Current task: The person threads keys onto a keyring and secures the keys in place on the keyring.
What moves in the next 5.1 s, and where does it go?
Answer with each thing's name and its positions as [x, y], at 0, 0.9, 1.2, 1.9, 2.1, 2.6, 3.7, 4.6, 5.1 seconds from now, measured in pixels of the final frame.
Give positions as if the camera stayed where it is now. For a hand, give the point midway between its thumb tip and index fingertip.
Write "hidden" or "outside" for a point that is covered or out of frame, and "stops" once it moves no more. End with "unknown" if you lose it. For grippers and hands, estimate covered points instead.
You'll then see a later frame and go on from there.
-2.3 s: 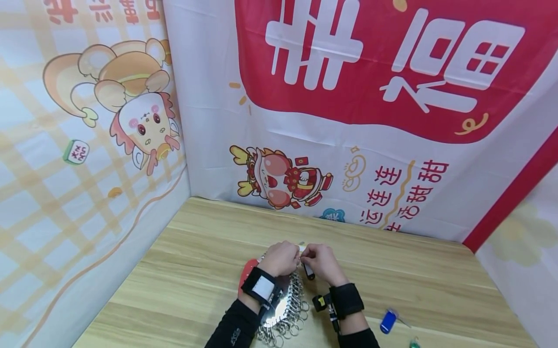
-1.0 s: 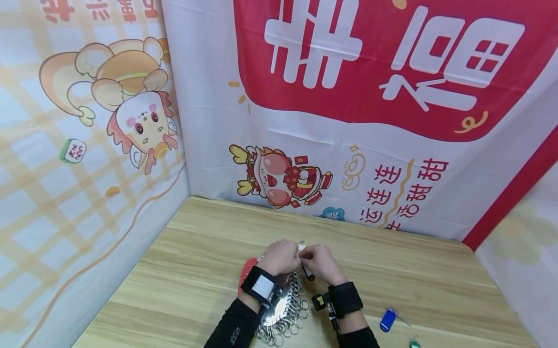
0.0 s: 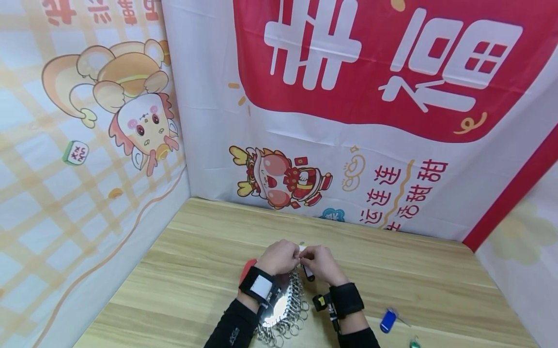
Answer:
left hand: [293, 261] [293, 260] [293, 260] [295, 262] [294, 258] [290, 259] [276, 263] [284, 278] [291, 283]
right hand: [295, 258] [295, 257] [295, 259] [297, 262] [298, 265] [303, 270] [304, 264] [336, 278] [360, 289]

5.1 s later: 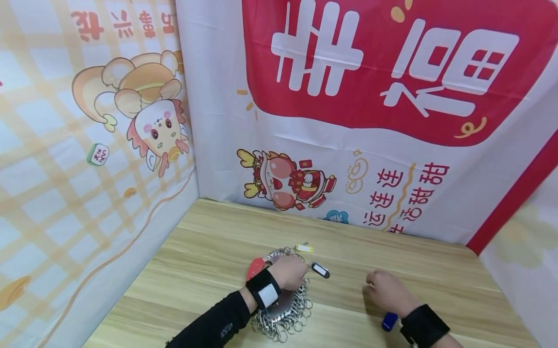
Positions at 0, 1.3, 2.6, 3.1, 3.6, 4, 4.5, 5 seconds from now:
key with blue tag: [390, 321] [389, 321] [386, 318] [365, 285] [334, 275] [326, 278] [321, 280] [317, 283]
left hand: [295, 280] [303, 283] [300, 278] [299, 274] [302, 272] stops
right hand: [362, 287] [386, 307] [380, 303] [362, 280] [330, 264] [316, 266] [307, 269] [304, 270]

